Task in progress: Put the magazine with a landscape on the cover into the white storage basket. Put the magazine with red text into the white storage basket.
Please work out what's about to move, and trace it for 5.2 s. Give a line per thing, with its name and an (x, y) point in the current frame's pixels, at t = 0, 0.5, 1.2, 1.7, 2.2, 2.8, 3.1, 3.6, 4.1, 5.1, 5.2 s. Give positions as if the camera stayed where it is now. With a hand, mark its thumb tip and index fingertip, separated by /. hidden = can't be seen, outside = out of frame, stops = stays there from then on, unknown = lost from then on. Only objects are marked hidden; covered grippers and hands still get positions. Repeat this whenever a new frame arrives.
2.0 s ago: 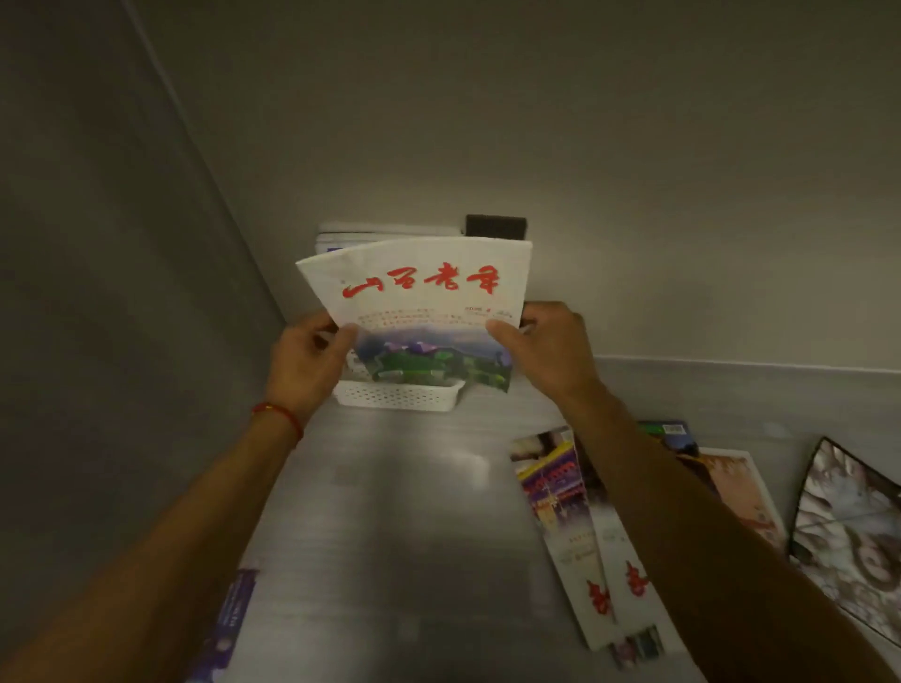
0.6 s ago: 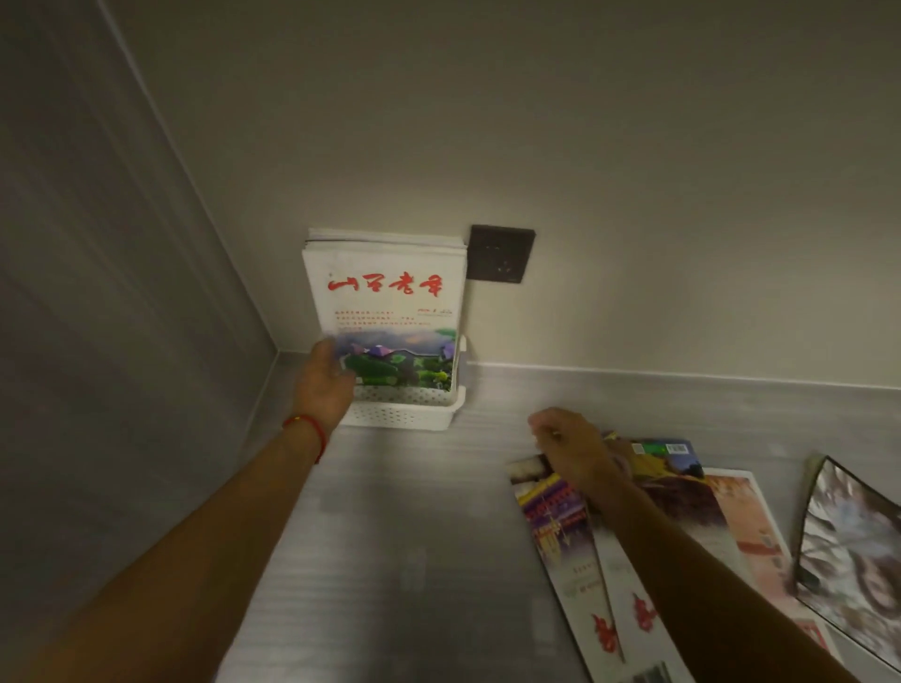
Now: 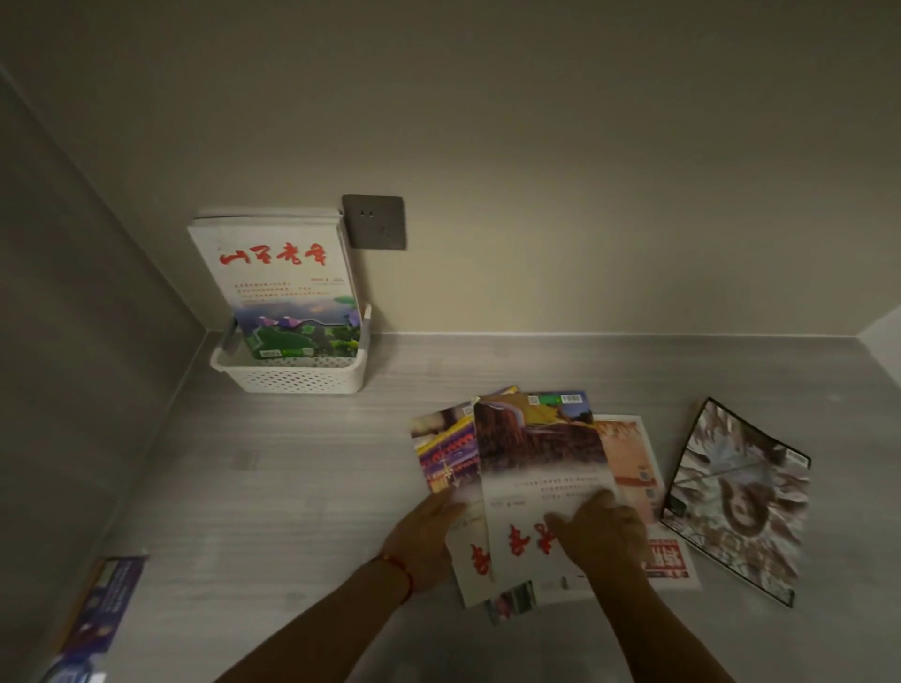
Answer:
white magazine with red forest cover: (546, 486) (556, 476) (333, 371) (230, 392) (201, 302) (247, 275) (263, 290) stops
white magazine with purple night scene cover: (458, 486) (458, 486) (458, 486) (458, 486) (458, 486) (458, 486) (458, 486) (458, 486) (488, 501) (358, 374) (328, 336)
left hand: (460, 545)/(471, 504) (463, 445)/(458, 393) (290, 375)/(300, 372) (229, 408)/(247, 405) (184, 326)/(201, 320) (221, 290)/(225, 286) (239, 306)/(239, 311) (274, 396)/(280, 364) (431, 508)/(460, 465) (260, 371)/(272, 363) (224, 350)/(235, 347)
right hand: (548, 516)/(610, 496) (595, 474)/(585, 452) (423, 438)/(423, 446) (348, 443)/(338, 436) (316, 326)/(322, 313) (335, 288)/(339, 289) (343, 302)/(349, 295) (470, 433)/(482, 416) (543, 505)/(551, 497) (421, 390)/(413, 378) (393, 350)/(391, 342)

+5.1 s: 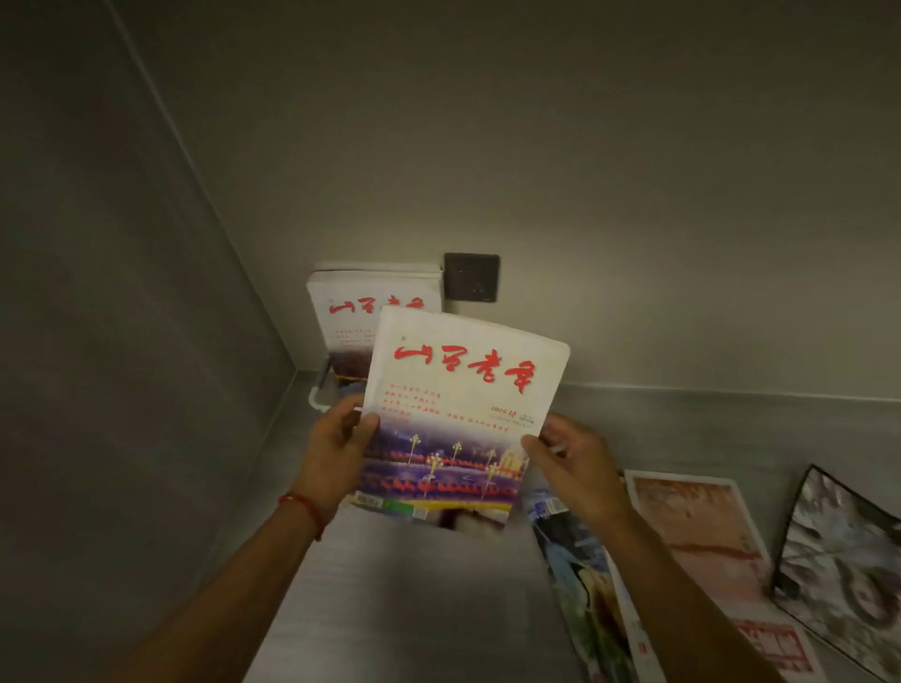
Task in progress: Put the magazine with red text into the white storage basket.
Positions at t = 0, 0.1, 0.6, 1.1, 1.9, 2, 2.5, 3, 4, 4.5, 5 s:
white magazine with purple night scene cover: (453, 420) (430, 382) (394, 341) (396, 347) (372, 338) stops
black-bordered magazine with figure and hands on cover: (845, 575) (845, 575) (845, 575) (845, 575) (845, 575) (837, 566) (830, 561) (726, 533) (363, 343) (372, 369) (368, 350)
left hand: (377, 414)/(385, 407) (344, 392)/(352, 390) (305, 345)/(316, 346) (334, 368)/(330, 351) (640, 598)/(664, 554) (662, 619)/(689, 572) (667, 633)/(692, 600) (757, 518)/(762, 456) (307, 343)/(308, 352) (320, 369)/(323, 364) (325, 376)/(325, 355)
right hand: (523, 441)/(518, 429) (498, 399)/(495, 392) (430, 330)/(432, 335) (423, 365)/(435, 352) (830, 614)/(853, 621) (840, 624)/outside (892, 627)/outside (869, 513)/(857, 501) (415, 329)/(417, 333) (419, 355)/(414, 362) (435, 399)/(427, 384)

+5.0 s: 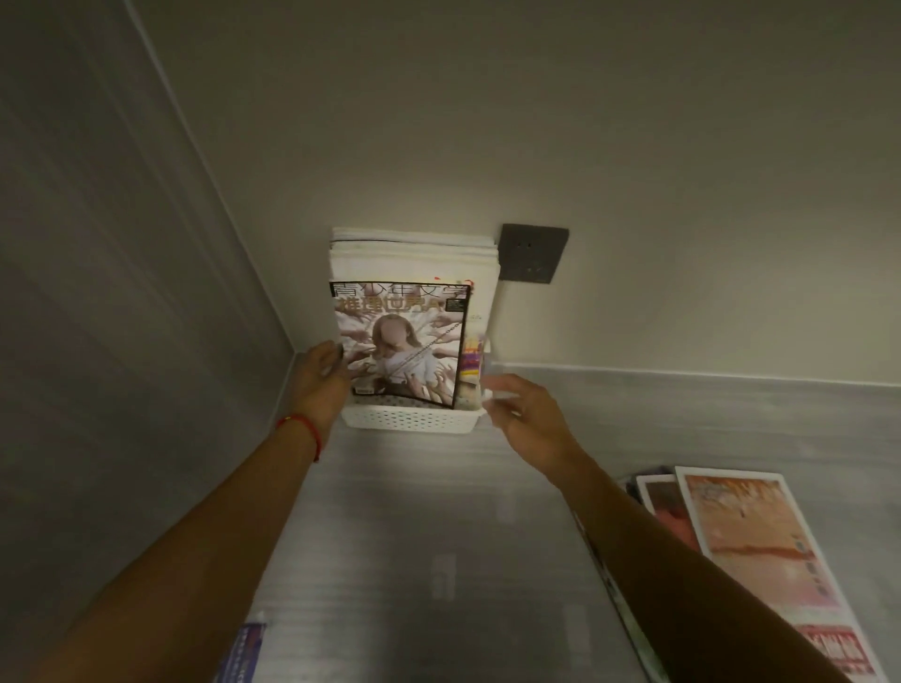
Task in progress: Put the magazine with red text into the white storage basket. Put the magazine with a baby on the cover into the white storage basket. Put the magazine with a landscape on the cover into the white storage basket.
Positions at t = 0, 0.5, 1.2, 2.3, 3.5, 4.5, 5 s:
magazine with orange landscape cover: (771, 566) (771, 566) (795, 579) (510, 486) (406, 352) (402, 339) (402, 339)
magazine with blue and red sunset cover: (667, 514) (667, 514) (667, 514) (667, 514) (667, 514) (713, 576) (749, 588)
left hand: (352, 372)/(352, 347) (566, 554)/(577, 508) (731, 624)/(738, 581) (464, 438)/(471, 415) (347, 345)/(353, 343) (652, 624)/(667, 564) (664, 624)/(670, 584)
right hand: (492, 403)/(481, 384) (753, 556)/(749, 542) (854, 607)/(850, 594) (562, 486)/(549, 464) (466, 354)/(461, 342) (769, 610)/(814, 608) (838, 612)/(839, 603)

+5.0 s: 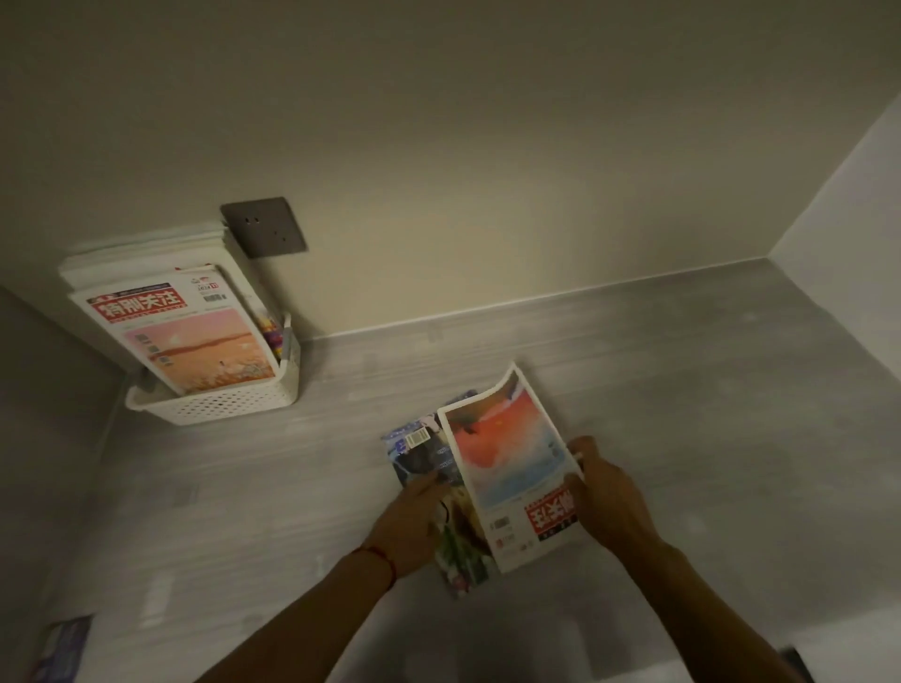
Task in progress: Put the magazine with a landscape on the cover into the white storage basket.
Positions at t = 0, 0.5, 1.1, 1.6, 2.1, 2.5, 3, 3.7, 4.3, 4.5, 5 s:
magazine with blue and red sunset cover: (514, 469) (478, 459) (243, 417) (134, 333) (181, 344) (183, 333) stops
magazine with girl and pink title on cover: (448, 507) (448, 507) (448, 507) (448, 507) (448, 507) (448, 507) (448, 507) (448, 486) (279, 403) (180, 364) (153, 342)
left hand: (442, 517)/(454, 484) (435, 407)/(452, 397) (183, 416)/(197, 391) (79, 343)/(83, 333) (133, 355)/(137, 346) (126, 384)/(128, 370) (359, 501)/(371, 459) (428, 490)/(445, 437) (232, 403)/(236, 396) (138, 373)/(139, 359) (97, 346)/(105, 353)
right hand: (568, 467)/(567, 459) (464, 384)/(473, 363) (326, 398)/(330, 392) (200, 298)/(216, 308) (242, 324)/(244, 331) (293, 376)/(281, 371) (491, 501)/(526, 481) (486, 488)/(504, 481) (352, 388)/(366, 348) (258, 335)/(268, 340) (217, 318)/(220, 328)

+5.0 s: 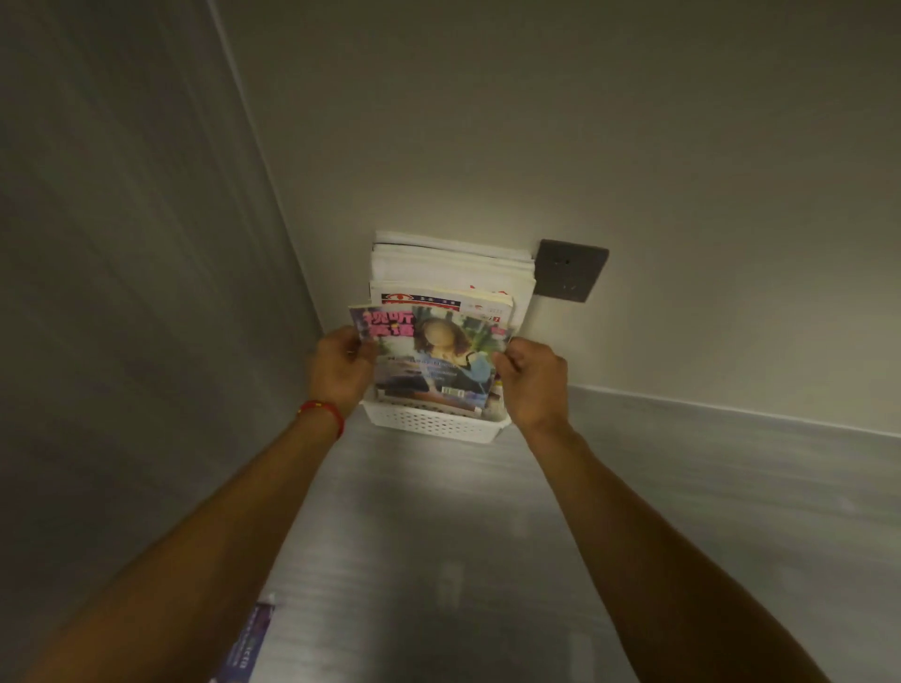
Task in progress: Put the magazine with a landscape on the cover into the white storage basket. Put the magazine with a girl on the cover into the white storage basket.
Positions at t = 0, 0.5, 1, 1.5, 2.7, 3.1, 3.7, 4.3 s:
magazine with girl and pink title on cover: (431, 356) (438, 356) (437, 356) (438, 357) (292, 626) (201, 675) outside outside
white perforated storage basket: (435, 423) (435, 423) (435, 423) (431, 422) outside outside outside outside
left hand: (370, 339)/(373, 347) (380, 355)/(385, 341) (398, 364)/(398, 327) (404, 370)/(401, 337) outside outside outside outside
right hand: (497, 352)/(495, 363) (485, 364)/(510, 347) (469, 364)/(494, 340) (469, 363)/(483, 346) (358, 604)/(328, 555) (267, 617)/(229, 567) (305, 561)/(301, 527) (293, 556)/(289, 518)

